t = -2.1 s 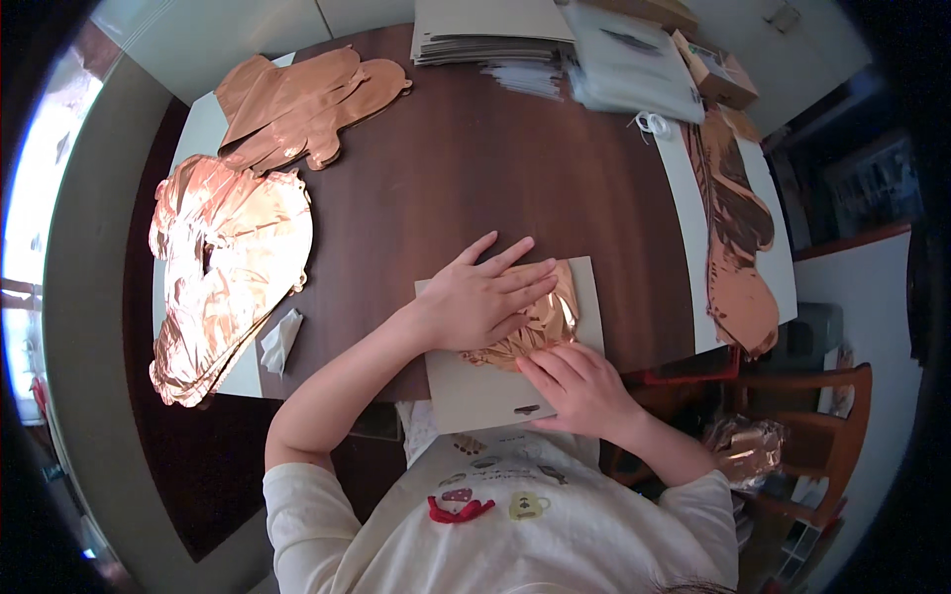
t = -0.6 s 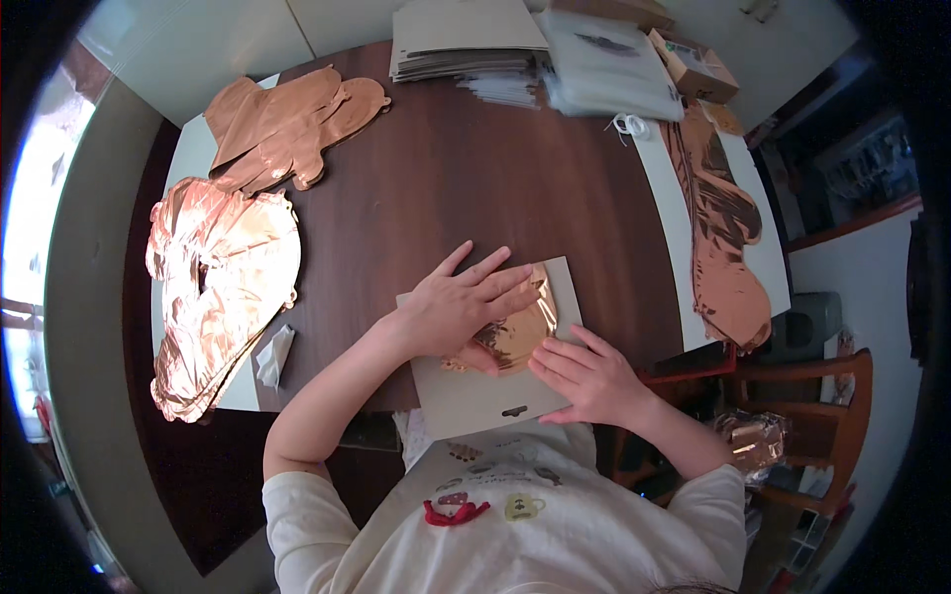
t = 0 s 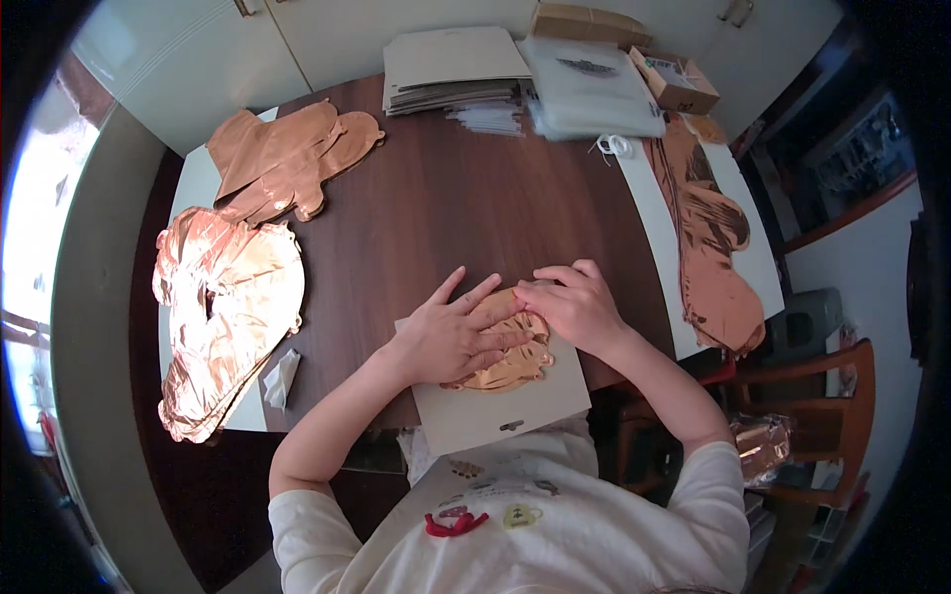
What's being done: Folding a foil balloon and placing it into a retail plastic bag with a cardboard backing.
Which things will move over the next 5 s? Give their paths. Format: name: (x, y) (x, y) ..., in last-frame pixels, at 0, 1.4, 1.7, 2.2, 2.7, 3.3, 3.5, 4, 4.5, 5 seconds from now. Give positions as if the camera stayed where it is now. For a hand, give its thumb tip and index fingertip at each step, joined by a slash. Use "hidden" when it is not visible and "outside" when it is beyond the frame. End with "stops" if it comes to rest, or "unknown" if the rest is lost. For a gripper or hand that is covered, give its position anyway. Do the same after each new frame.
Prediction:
folded rose-gold foil balloon: (501, 345) (483, 334) (487, 333) (490, 345) (494, 344) (488, 350) stops
cardboard backing card: (493, 379) (487, 370) (490, 379) (596, 437) (604, 245) (597, 233) stops
left hand: (500, 354)/(526, 332) (484, 427)/(489, 377) (493, 422)/(485, 358) (492, 370)/(481, 283) (467, 356)/(488, 309) (458, 374)/(485, 337) (461, 384)/(481, 346) (460, 378)/(476, 349) (461, 378)/(470, 353) (525, 377)/(459, 305)
right hand: (532, 306)/(522, 287) (528, 408)/(525, 331) (527, 426)/(516, 415) (665, 447)/(664, 446) (620, 312)/(620, 297) (523, 405)/(518, 396) (524, 403)/(519, 396) (490, 343)/(476, 306) (473, 343)/(462, 301) (476, 340)/(464, 305)

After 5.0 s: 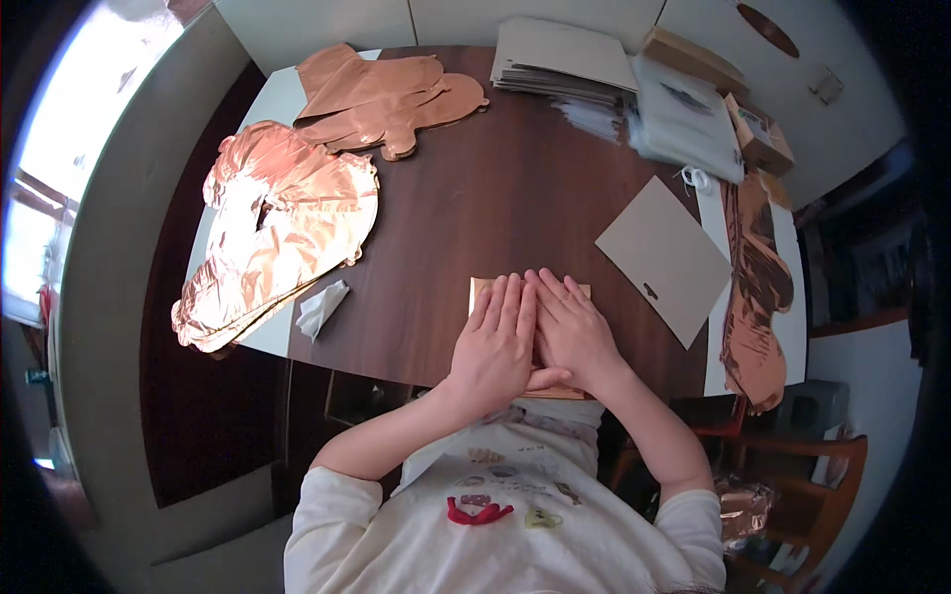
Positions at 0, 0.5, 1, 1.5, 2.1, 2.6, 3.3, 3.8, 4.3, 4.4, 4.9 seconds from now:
folded rose-gold foil balloon: (530, 339) (524, 338) (525, 336) (529, 339) (524, 356) (513, 359) (471, 334) (421, 322) (515, 338) (523, 334) (534, 322)
cardboard backing card: (666, 258) (666, 258) (666, 258) (666, 258) (666, 258) (666, 258) (592, 297) (558, 345) (560, 317) (564, 315) (553, 320)
left hand: (567, 372)/(525, 285) (551, 373)/(501, 285) (536, 403)/(494, 315) (519, 394)/(517, 338) (488, 385)/(504, 352) (504, 403)/(538, 378) (424, 323)/(455, 313) (370, 314)/(400, 301) (483, 308)/(504, 313) (495, 301)/(512, 307) (506, 291)/(523, 296)
right hand: (527, 325)/(525, 287) (530, 333)/(536, 281) (543, 340)/(566, 275) (553, 347)/(573, 290) (590, 346)/(508, 296) (584, 369)/(505, 285) (569, 360)/(595, 308) (640, 354)/(610, 334) (584, 370)/(587, 272) (585, 370)/(586, 264) (573, 362)/(576, 265)

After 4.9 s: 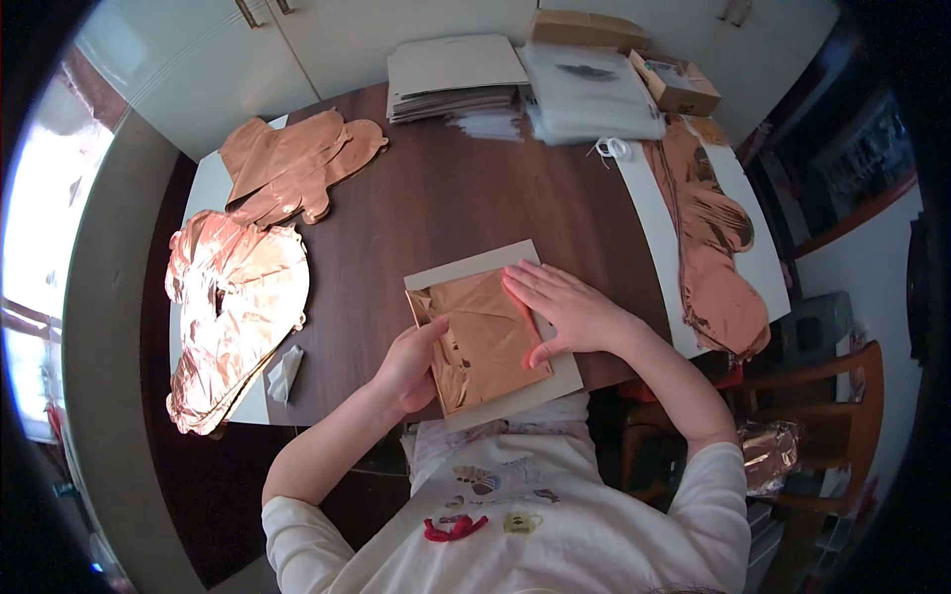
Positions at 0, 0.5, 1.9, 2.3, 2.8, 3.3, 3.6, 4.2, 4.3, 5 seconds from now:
folded rose-gold foil balloon: (481, 339) (482, 331) (475, 366) (455, 397) (452, 399) (452, 404) (451, 407) (440, 405) (443, 404) (474, 397)
cardboard backing card: (493, 334) (493, 330) (484, 358) (463, 386) (458, 388) (458, 392) (455, 396) (447, 397) (450, 395) (480, 390)
clear plastic bag with warning text: hidden hidden hidden hidden hidden (585, 84) (572, 64) (514, 211) (515, 213) (512, 250)
left hand: (444, 317)/(466, 316) (491, 386)/(484, 322) (447, 415)/(416, 358) (436, 423)/(447, 413) (433, 425)/(435, 408) (437, 432)/(442, 415) (434, 435)/(441, 418) (425, 434)/(424, 409) (426, 431)/(428, 408) (450, 419)/(461, 403)
right hand: (531, 366)/(507, 274) (535, 367)/(508, 275) (553, 396)/(499, 295) (537, 405)/(459, 326) (571, 121)/(570, 91) (585, 94)/(588, 93) (586, 73)/(588, 73) (519, 244)/(510, 226) (526, 249)/(517, 230) (502, 298)/(510, 295)

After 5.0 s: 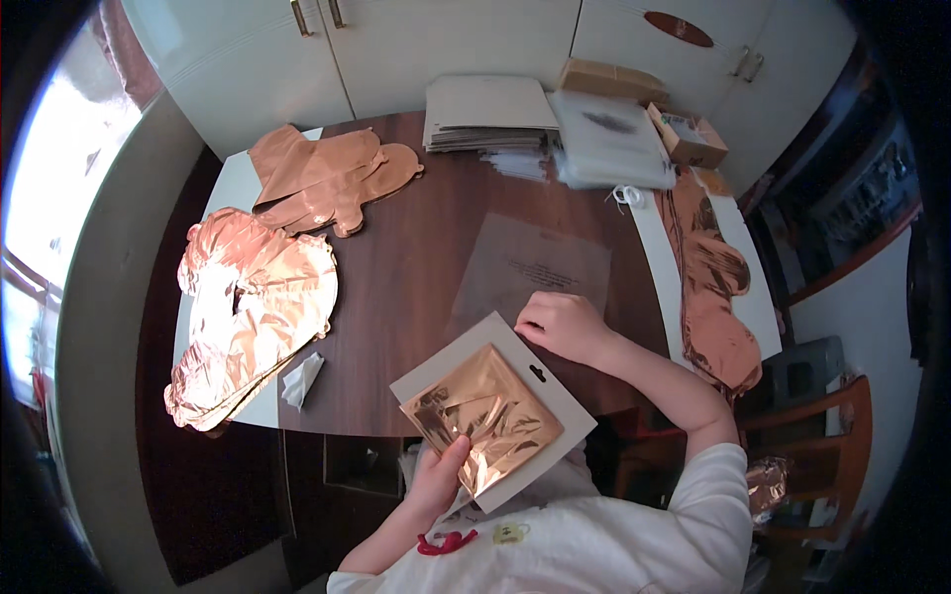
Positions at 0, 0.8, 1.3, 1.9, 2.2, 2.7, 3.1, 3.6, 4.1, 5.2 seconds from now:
folded rose-gold foil balloon: (483, 419) (472, 413) (473, 411) (483, 404) (487, 394) (488, 392) (488, 389) (490, 369) (491, 366) (489, 355)
cardboard backing card: (493, 410) (479, 402) (483, 398) (490, 391) (492, 383) (489, 381) (488, 378) (489, 361) (491, 356) (488, 347)
clear plastic bag with warning text: (532, 282) (536, 322) (506, 348) (500, 361) (498, 364) (490, 366) (488, 368) (489, 364) (490, 362) (487, 353)
left hand: (459, 438)/(470, 424) (465, 440)/(470, 422) (470, 439)/(479, 427) (459, 452)/(463, 455) (466, 445)/(468, 448) (466, 448)/(471, 444) (460, 449)/(475, 443) (466, 448)/(484, 441) (471, 471)/(470, 456) (466, 446)/(471, 424)
right hand: (520, 326)/(526, 324) (504, 379)/(510, 375) (493, 407)/(491, 403) (494, 416)/(489, 409) (489, 422)/(487, 415) (487, 437)/(482, 426) (491, 449)/(485, 438) (492, 429)/(489, 421) (510, 424)/(505, 385) (497, 404)/(489, 387)

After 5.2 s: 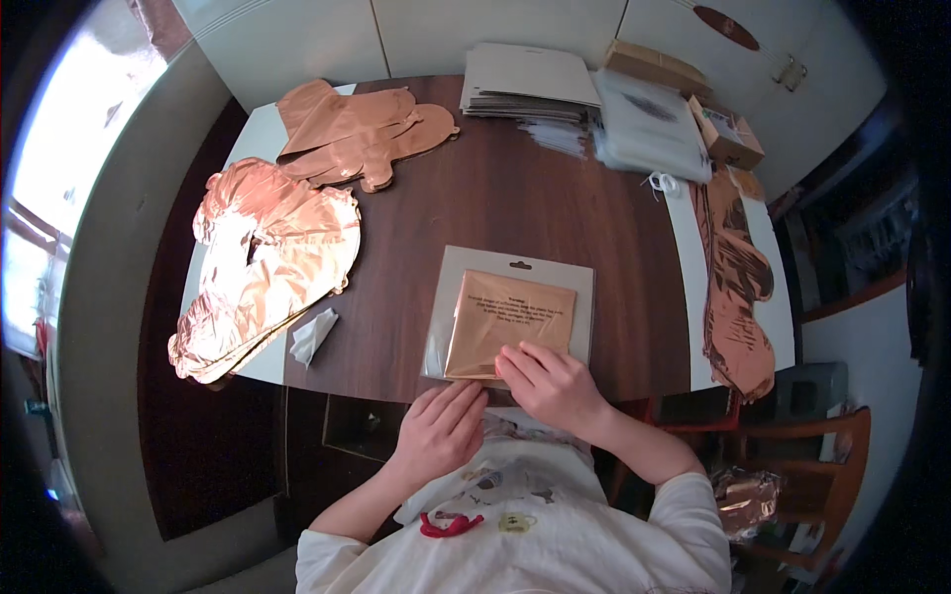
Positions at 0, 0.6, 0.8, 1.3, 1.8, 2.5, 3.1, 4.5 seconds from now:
left hand: (476, 421)/(484, 398) (521, 399)/(504, 331) (517, 397)/(504, 330) (520, 389)/(505, 325) (521, 383)/(505, 321) (485, 427)/(464, 374) (459, 360)/(485, 283) (465, 372)/(470, 268)
right hand: (512, 379)/(506, 361) (509, 385)/(504, 356) (513, 377)/(504, 354) (517, 373)/(503, 350) (488, 324)/(487, 274) (472, 347)/(483, 267) (472, 360)/(488, 265) (505, 415)/(495, 351)

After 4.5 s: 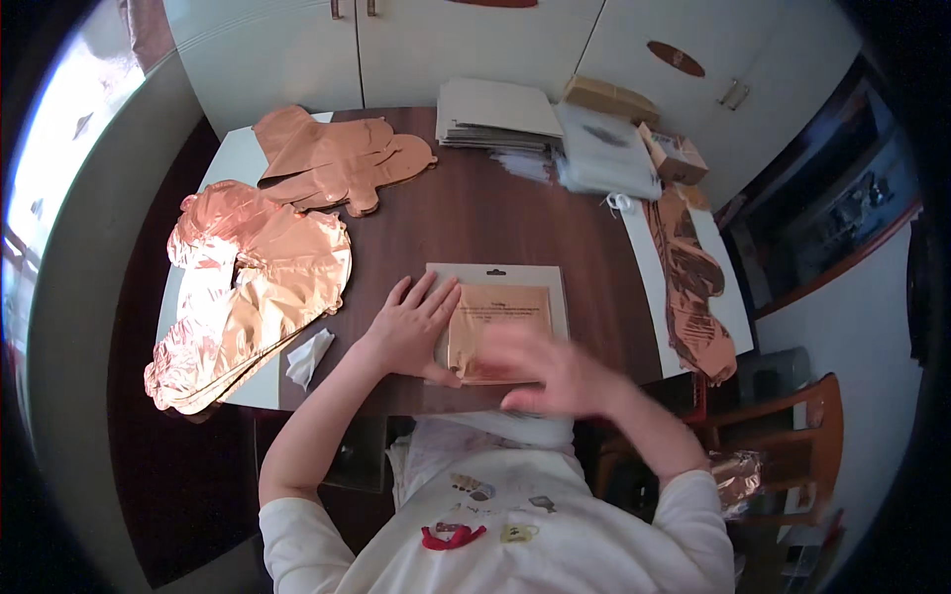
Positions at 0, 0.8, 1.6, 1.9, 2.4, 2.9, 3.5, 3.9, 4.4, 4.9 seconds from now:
folded rose-gold foil balloon: (499, 333) (506, 330) (491, 340) (491, 333) (490, 330) (492, 325) (496, 302) (499, 300) (501, 310) (499, 318)
cardboard backing card: (496, 324) (502, 321) (487, 330) (484, 324) (487, 322) (490, 315) (495, 302) (499, 298) (498, 304) (494, 308)
clear plastic bag with warning text: (496, 331) (502, 329) (488, 338) (487, 331) (490, 329) (494, 324) (501, 309) (504, 305) (502, 311) (497, 315)
small white ribbon coil: hidden hidden hidden hidden hidden (611, 206) (608, 235) (502, 337) hidden hidden
left hand: (456, 384)/(454, 286) (456, 380)/(455, 282) (449, 400)/(442, 305) (461, 402)/(466, 323) (458, 391)/(467, 337) (445, 368)/(462, 332) (445, 349)/(463, 311) (452, 349)/(466, 313) (460, 368)/(477, 322) (464, 375)/(477, 330)
right hand: (509, 412)/(496, 354) outside (575, 576)/outside (528, 400)/(511, 348) (533, 359)/(528, 349) (603, 222)/(604, 217) (622, 249)/(624, 246) (530, 354)/(525, 341) (485, 394)/(487, 348) (496, 409)/(500, 369)

